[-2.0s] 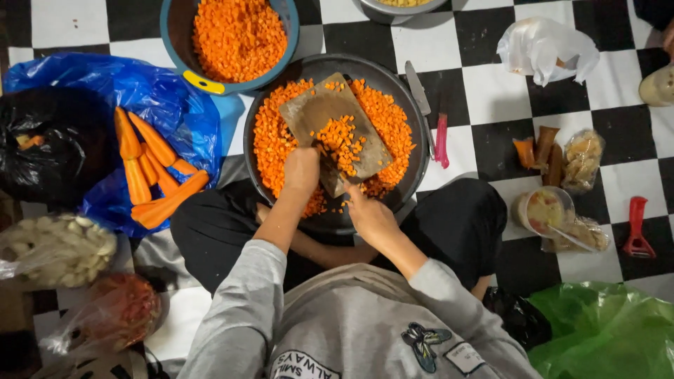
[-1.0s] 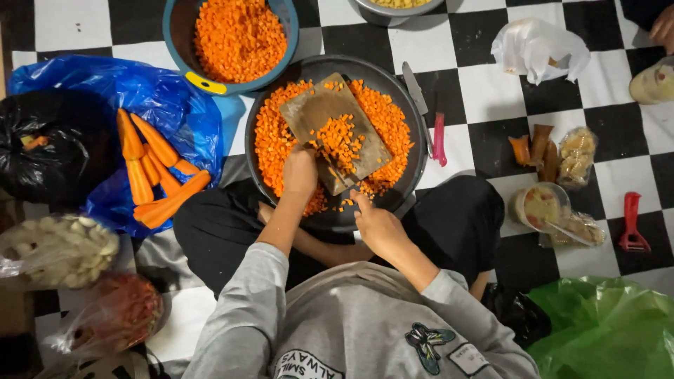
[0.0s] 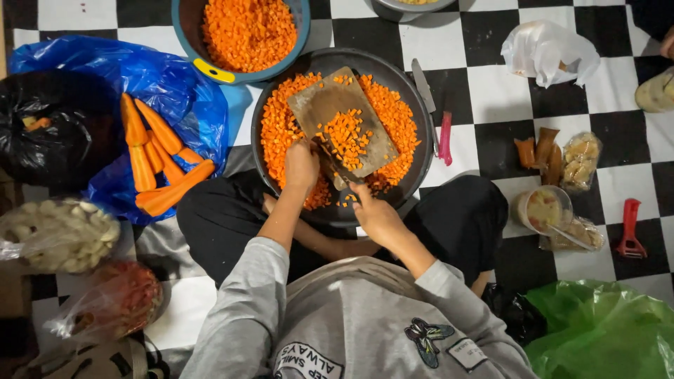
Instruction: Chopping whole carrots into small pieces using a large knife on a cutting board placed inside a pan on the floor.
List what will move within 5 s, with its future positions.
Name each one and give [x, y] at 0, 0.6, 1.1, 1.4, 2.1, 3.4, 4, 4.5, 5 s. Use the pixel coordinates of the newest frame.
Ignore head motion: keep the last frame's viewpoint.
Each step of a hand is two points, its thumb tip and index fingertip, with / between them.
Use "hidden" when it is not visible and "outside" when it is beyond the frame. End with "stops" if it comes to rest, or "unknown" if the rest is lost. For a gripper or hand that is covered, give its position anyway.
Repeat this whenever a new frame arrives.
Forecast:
large dark knife: [339, 168] [351, 172] [347, 182] [350, 184] [361, 199] [356, 154] [342, 163] [335, 165] [345, 185]
bunch of cut carrot strips: [321, 149] [325, 159] [325, 159] [327, 160] [340, 146] hidden hidden hidden hidden
short peeled carrot piece: [190, 156] [190, 156] [190, 156] [190, 156] [190, 156] [190, 156] [194, 161] [167, 158] [304, 123]
left hand: [312, 150]/[314, 149] [324, 168]/[323, 153] [325, 167]/[325, 165] [324, 168]/[321, 166] [348, 197]/[355, 177] [285, 151]/[283, 146] [197, 159]/[198, 158] [172, 152]/[169, 152] [307, 116]/[304, 102]
right hand: [356, 206]/[353, 190] [362, 205]/[361, 190] [365, 226]/[360, 206] [365, 224]/[361, 205] [378, 229]/[375, 198] [362, 194]/[365, 173] [351, 205]/[355, 181] [347, 200]/[344, 179] [352, 221]/[351, 202]

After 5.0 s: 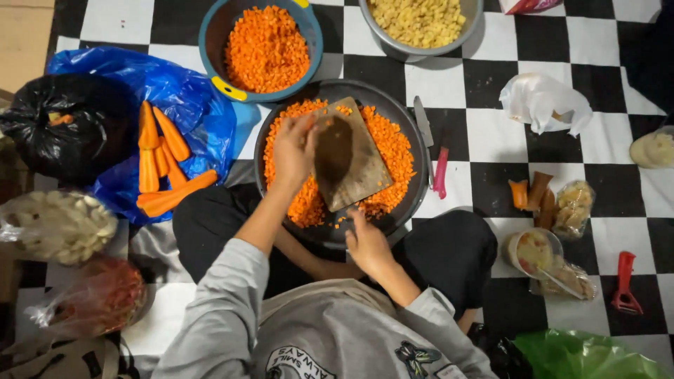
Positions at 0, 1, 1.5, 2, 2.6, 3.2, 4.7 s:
large dark knife: [345, 200] [376, 180] [355, 169] [339, 163] [357, 186] [339, 159] [368, 196]
short peeled carrot piece: [313, 137] [332, 160] [335, 157] [335, 160] [338, 158] [335, 148] [333, 148]
left hand: [317, 130]/[315, 117] [326, 146]/[333, 143] [332, 157]/[331, 145] [325, 156]/[328, 152] [327, 156]/[326, 152] [323, 154]/[325, 151] [342, 159]/[329, 158]
right hand: [349, 235]/[350, 217] [375, 203]/[380, 204] [361, 204]/[361, 185] [354, 201]/[350, 180] [370, 231]/[367, 215] [347, 195]/[345, 170] [376, 232]/[376, 214]

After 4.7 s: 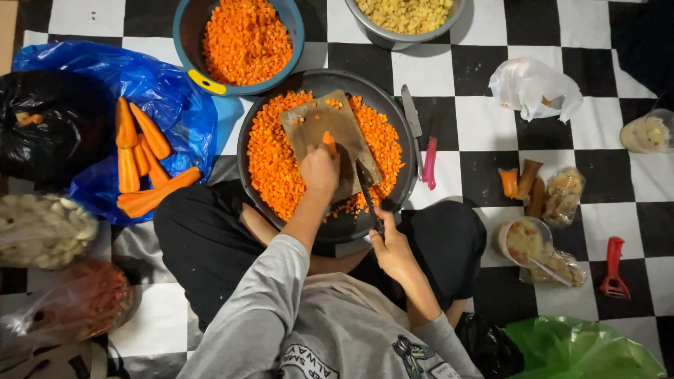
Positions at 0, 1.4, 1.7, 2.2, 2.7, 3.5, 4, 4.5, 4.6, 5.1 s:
large dark knife: [368, 195] [353, 161] [351, 166] [345, 167] [343, 167] [338, 171] [333, 172] stops
left hand: [339, 157]/[326, 156] [331, 145]/[330, 147] [331, 146]/[332, 150] [335, 155]/[330, 150] [332, 151]/[331, 151] [322, 154]/[321, 151] [318, 156]/[318, 154] [311, 159]/[313, 156] [312, 158]/[312, 154] [289, 161]/[285, 151]
right hand: [377, 231]/[376, 213] [361, 199]/[363, 181] [360, 207]/[362, 188] [356, 204]/[356, 187] [354, 207]/[352, 188] [351, 208]/[348, 191] [346, 208]/[345, 191] [345, 209]/[341, 186] [342, 212]/[340, 191] [344, 209]/[341, 195]

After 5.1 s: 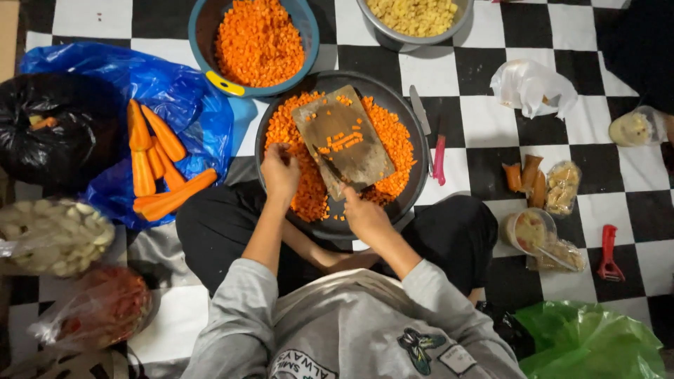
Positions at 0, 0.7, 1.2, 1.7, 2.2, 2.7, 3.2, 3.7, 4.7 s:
large dark knife: [335, 174] [325, 187] [316, 197] [340, 205] [351, 213] [381, 186] [365, 151] stops
tapered peeled carrot piece: [164, 134] [164, 134] [164, 134] [147, 130] [164, 97] [350, 152] [353, 155] [356, 144] [354, 149]
left hand: [291, 160]/[287, 150] [266, 158]/[265, 153] [198, 137]/[203, 136] [174, 148]/[184, 136] [147, 103]/[129, 94] [340, 144]/[332, 120] [346, 161]/[337, 130] [352, 163]/[340, 127] [343, 161]/[338, 127]
right hand: [349, 205]/[345, 192] [354, 222]/[339, 197] [343, 228]/[329, 206] [352, 241]/[344, 214] [369, 253]/[360, 226] [387, 214]/[395, 208] [377, 188]/[372, 166] [368, 174]/[366, 156] [373, 182]/[368, 164]

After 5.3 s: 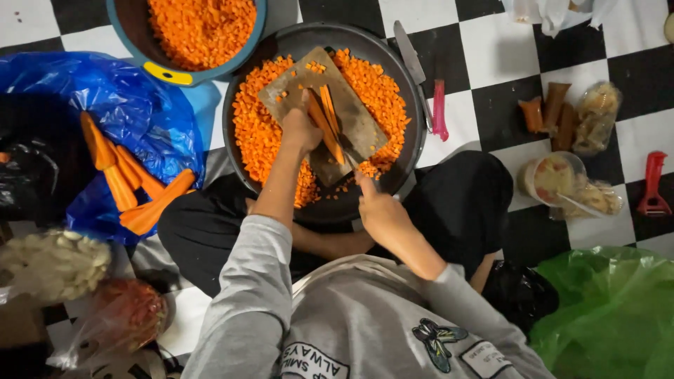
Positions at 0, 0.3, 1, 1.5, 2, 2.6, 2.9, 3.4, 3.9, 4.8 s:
large dark knife: [348, 156] [361, 184] [326, 122] [328, 132] [328, 137] [320, 137] [330, 150] [353, 187] [323, 147] [348, 188]
tapered peeled carrot piece: [326, 125] [327, 127] [324, 113] [324, 124] [313, 121] [320, 126] stops
left hand: [317, 131]/[306, 94] [314, 133]/[305, 95] [318, 130]/[307, 100] [316, 135]/[307, 127] [256, 126]/[267, 126] [313, 125]/[311, 129] [310, 120]/[309, 129] [307, 125]/[309, 131] [306, 130]/[309, 130] [298, 123]/[304, 128]
right hand: [365, 200]/[360, 181] [383, 229]/[378, 208] [337, 152]/[334, 132] [343, 166]/[341, 146] [339, 170]/[341, 145] [335, 173]/[333, 151] [353, 193]/[349, 173] [379, 236]/[374, 215] [343, 192]/[339, 164] [364, 240]/[369, 215]

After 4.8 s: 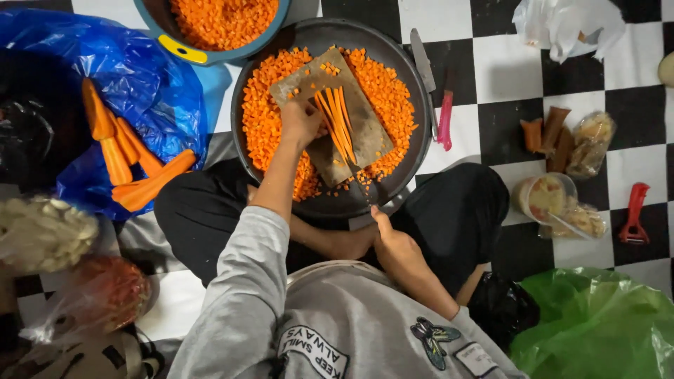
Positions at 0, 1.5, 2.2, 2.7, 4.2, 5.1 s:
large dark knife: [359, 182] [380, 176] [364, 138] [356, 131] [350, 133] [338, 120]
tapered peeled carrot piece: [336, 122] [326, 106] [328, 115] [328, 115] [325, 117] [322, 113]
left hand: [315, 113]/[320, 119] [342, 115]/[316, 112] [324, 131]/[320, 104] [323, 128]/[320, 106] [317, 127]/[319, 107] [314, 121]/[315, 103]
right hand: [371, 235]/[377, 211] [385, 226]/[388, 200] [371, 178]/[370, 157] [368, 176]/[367, 156] [364, 177]/[362, 158] [357, 164]/[353, 146]

